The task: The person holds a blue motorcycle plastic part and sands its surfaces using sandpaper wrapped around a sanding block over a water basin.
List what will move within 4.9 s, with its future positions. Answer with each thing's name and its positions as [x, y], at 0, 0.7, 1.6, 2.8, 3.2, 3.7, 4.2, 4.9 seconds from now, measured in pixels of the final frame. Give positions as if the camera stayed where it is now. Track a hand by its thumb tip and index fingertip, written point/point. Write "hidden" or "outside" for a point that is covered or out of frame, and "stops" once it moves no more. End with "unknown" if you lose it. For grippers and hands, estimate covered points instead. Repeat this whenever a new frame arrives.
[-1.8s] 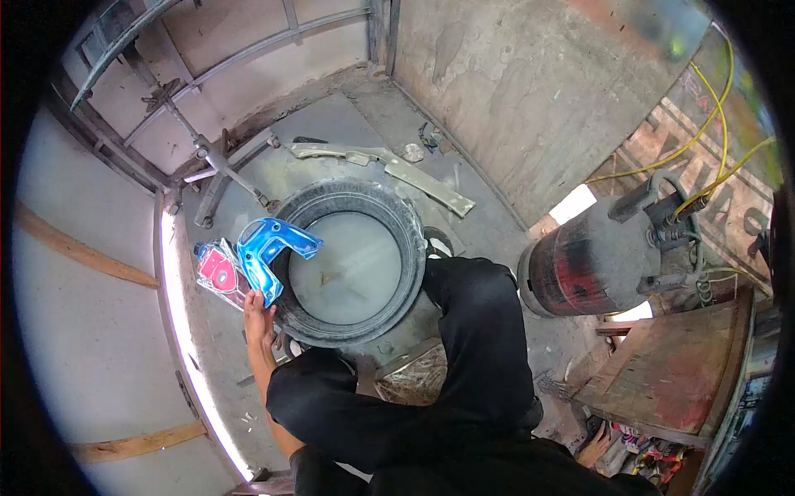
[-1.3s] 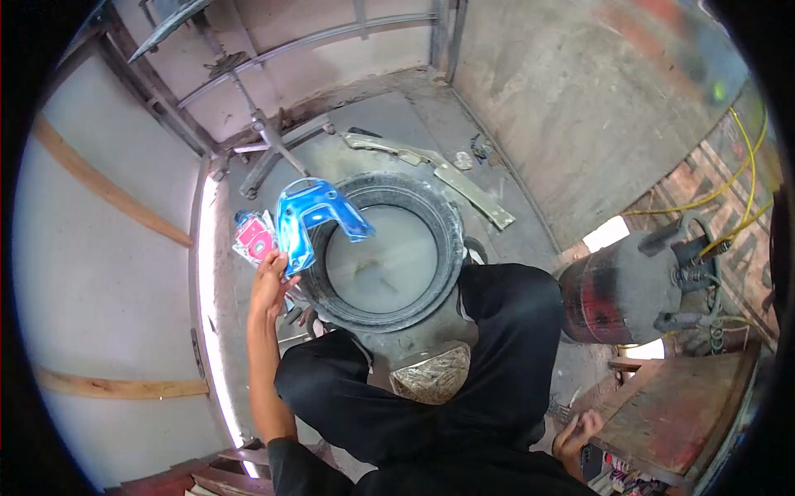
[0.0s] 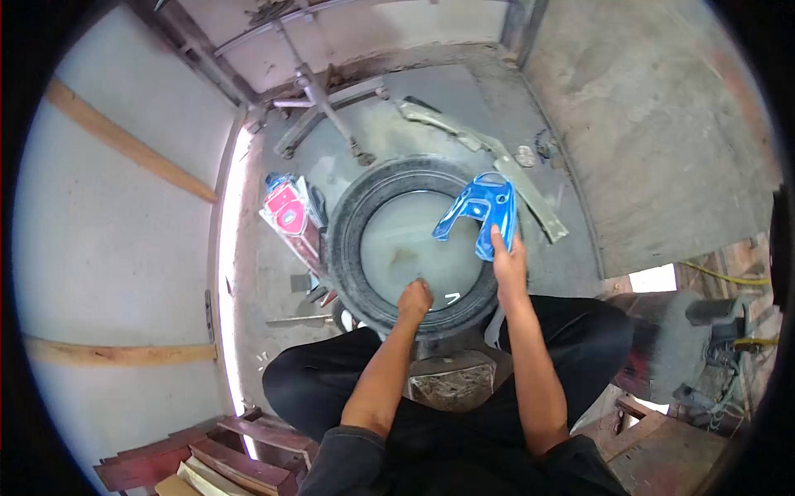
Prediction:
blue U-shaped motorcycle plastic part: [482, 206] [410, 193] [442, 172] [412, 225] [419, 222] [419, 220] [430, 217] [426, 218]
folded yellow and gray sandpaper: hidden hidden [294, 227] [418, 229] [412, 225] [432, 228] [450, 240] [389, 219]
left hand: [424, 284]/[422, 286] [318, 291]/[306, 293] [299, 228]/[301, 229] [408, 267]/[425, 220] [404, 269]/[425, 220] [423, 278]/[449, 225] [423, 275]/[451, 222] [395, 230]/[389, 209]
right hand: [495, 228]/[489, 226] [442, 222]/[439, 217] [461, 205]/[458, 193] [475, 220]/[428, 238] [488, 219]/[440, 240] [495, 217]/[441, 238] [507, 217]/[452, 237] [504, 218]/[450, 230]

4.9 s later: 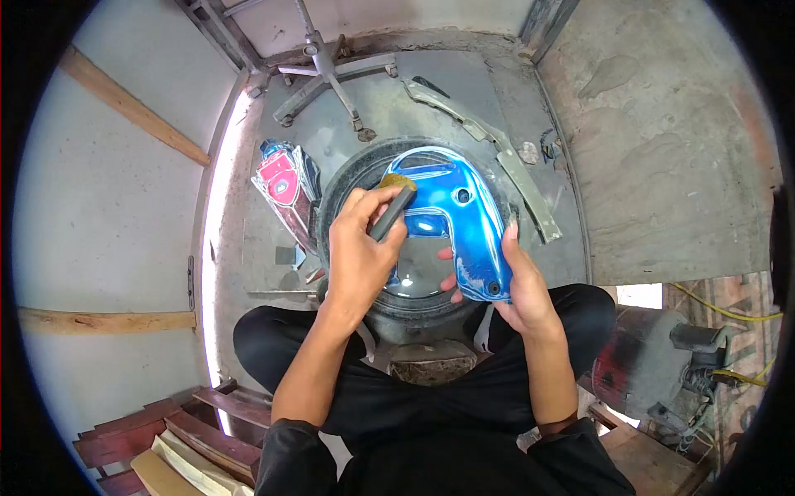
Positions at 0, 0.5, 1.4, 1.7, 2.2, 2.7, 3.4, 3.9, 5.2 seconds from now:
blue U-shaped motorcycle plastic part: [435, 207] [431, 207] [421, 217] [427, 223] [425, 236] [425, 210] [432, 193] [420, 194] [419, 188]
folded yellow and gray sandpaper: [394, 203] [407, 195] [412, 189] [417, 186] [406, 183] [392, 185] [400, 177] [374, 169] [421, 180]
left hand: [399, 215]/[395, 192] [426, 239]/[419, 204] [415, 211]/[413, 205] [416, 215]/[419, 194] [428, 200]/[418, 181] [407, 203]/[408, 170] [397, 204]/[402, 206] [397, 194]/[393, 186] [423, 203]/[415, 169]
right hand: [517, 219]/[457, 223] [507, 221]/[448, 229] [491, 227]/[439, 235] [488, 234]/[438, 241] [477, 246]/[428, 252] [504, 222]/[436, 238] [484, 210]/[429, 219] [483, 218]/[426, 229] [494, 212]/[438, 224]

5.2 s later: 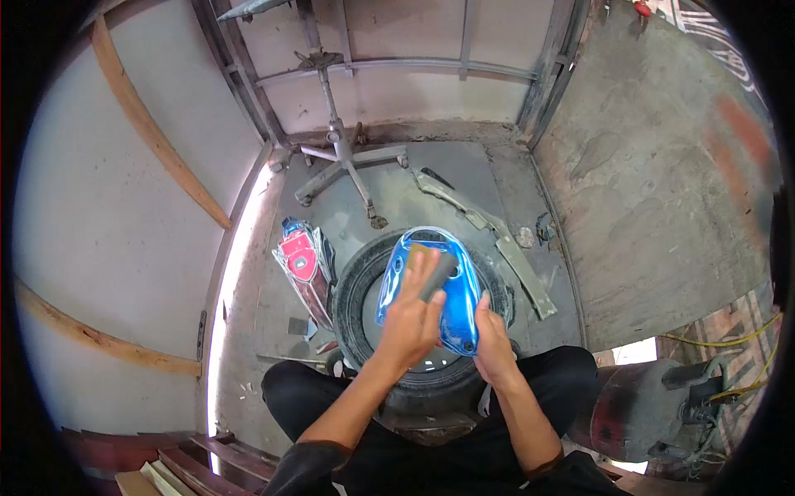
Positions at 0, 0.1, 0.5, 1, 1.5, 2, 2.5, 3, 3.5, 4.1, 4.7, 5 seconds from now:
blue U-shaped motorcycle plastic part: [429, 275] [432, 274] [432, 276] [430, 276] [430, 288] [430, 292] [432, 285] [441, 283] [434, 283] [425, 287] [424, 278] [430, 283]
folded yellow and gray sandpaper: [431, 269] [436, 267] [441, 276] [459, 286] [461, 281] [455, 286] [443, 287] [418, 274] [431, 283] [394, 266] [441, 290] [408, 269]
left hand: [432, 286]/[427, 260] [438, 290]/[436, 262] [430, 285]/[425, 258] [447, 301]/[454, 264] [460, 314]/[472, 286] [452, 315]/[466, 291] [432, 305]/[439, 282] [429, 301]/[431, 277] [437, 312]/[448, 286] [408, 283]/[409, 265] [444, 320]/[451, 300] [435, 310]/[438, 298]
right hand: [486, 293]/[443, 303] [489, 292]/[444, 303] [491, 293]/[446, 307] [501, 291]/[451, 304] [504, 296]/[451, 312] [516, 293]/[456, 305] [491, 295]/[457, 303] [489, 296]/[456, 304] [474, 308]/[452, 310] [476, 304]/[437, 315] [502, 295]/[455, 301] [498, 300]/[451, 311]

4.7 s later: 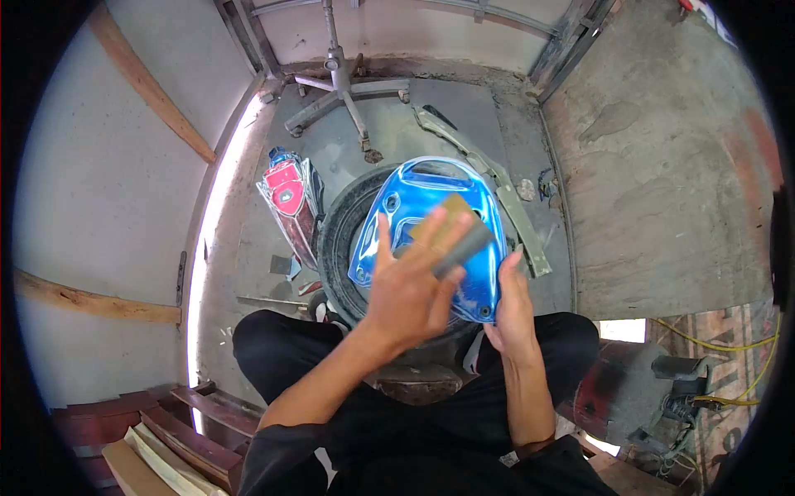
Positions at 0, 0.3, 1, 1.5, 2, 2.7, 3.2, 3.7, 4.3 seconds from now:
blue U-shaped motorcycle plastic part: [430, 217] [438, 223] [430, 226] [437, 224] [440, 225] [444, 224] [438, 225] [430, 240] [442, 241]
folded yellow and gray sandpaper: [452, 233] [413, 204] [389, 196] [415, 211] [422, 215] [409, 203] [414, 207] [440, 232] [447, 229]
left hand: [453, 269]/[462, 246] [441, 256]/[445, 242] [408, 225]/[410, 198] [421, 248]/[432, 208] [421, 236]/[421, 201] [426, 234]/[426, 211] [415, 232]/[415, 210] [447, 279]/[449, 269] [451, 269]/[463, 231]
right hand: [521, 247]/[464, 247] [516, 252]/[458, 259] [506, 256]/[447, 266] [516, 257]/[459, 265] [510, 253]/[453, 259] [512, 253]/[455, 263] [515, 248]/[461, 261] [522, 251]/[460, 261] [540, 246]/[467, 251]

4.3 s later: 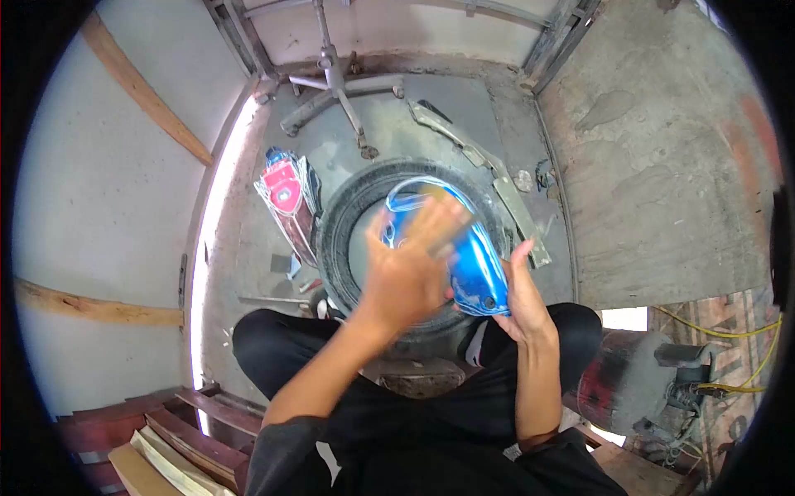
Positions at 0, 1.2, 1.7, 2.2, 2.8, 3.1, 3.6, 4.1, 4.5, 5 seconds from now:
blue U-shaped motorcycle plastic part: [437, 232] [429, 211] [451, 211] [451, 216] [427, 204] [445, 205] [426, 209] [420, 226] [418, 231] [425, 234]
folded yellow and gray sandpaper: [441, 219] [421, 205] [400, 188] [402, 190] [463, 233] [444, 209] [456, 218] [464, 250] [466, 273] [471, 269]
left hand: [446, 259]/[457, 220] [439, 239]/[437, 209] [423, 217]/[417, 194] [429, 236]/[429, 208] [454, 250]/[462, 226] [450, 243]/[454, 229] [455, 260]/[467, 229] [461, 312]/[478, 265] [391, 221]/[382, 209] [397, 219]/[397, 223]
right hand: [535, 233]/[462, 241] [497, 254]/[450, 243] [472, 272]/[463, 246] [512, 265]/[468, 262] [508, 251]/[467, 244] [523, 243]/[478, 235] [515, 243]/[464, 242] [498, 251]/[462, 244] [495, 260]/[459, 254] [489, 266]/[506, 255]

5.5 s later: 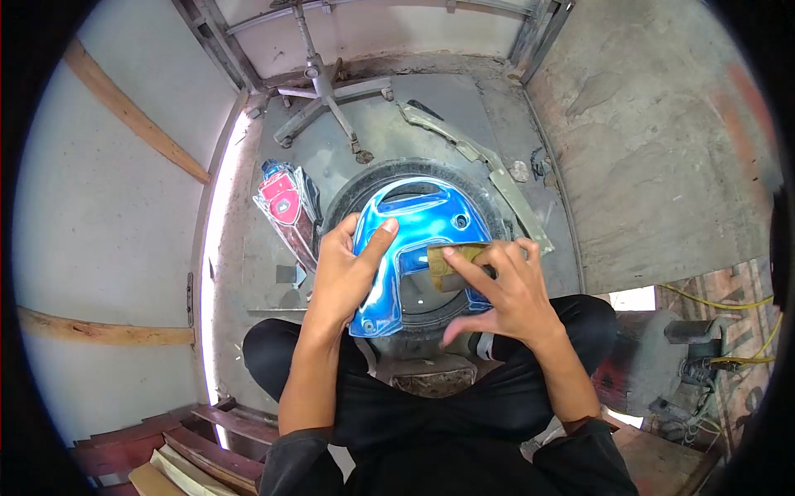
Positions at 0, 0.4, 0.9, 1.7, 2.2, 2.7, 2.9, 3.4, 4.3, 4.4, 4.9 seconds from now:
blue U-shaped motorcycle plastic part: [421, 236] [418, 242] [424, 243] [422, 261] [432, 264] [440, 265] [436, 262] [446, 266] [435, 252] stops
folded yellow and gray sandpaper: [457, 265] [451, 232] [442, 239] [442, 259] [430, 260] [441, 262] [443, 262] [450, 270] [465, 232] [447, 262] [419, 303]
left hand: [395, 218]/[395, 224] [398, 226]/[402, 239] [402, 222]/[418, 250] [440, 250]/[437, 263] [426, 247]/[431, 250] [442, 250]/[447, 257] [441, 250]/[446, 258] [421, 223]/[441, 251] [395, 213]/[423, 240] stops
right hand: [453, 311]/[453, 252] [476, 261]/[451, 234] [475, 278]/[438, 244] [461, 285]/[436, 251] [457, 284]/[455, 259] [450, 301]/[464, 283] [441, 304]/[453, 288] [446, 321]/[421, 298] [467, 269]/[439, 240] [460, 281]/[437, 250] [438, 330]/[402, 316]

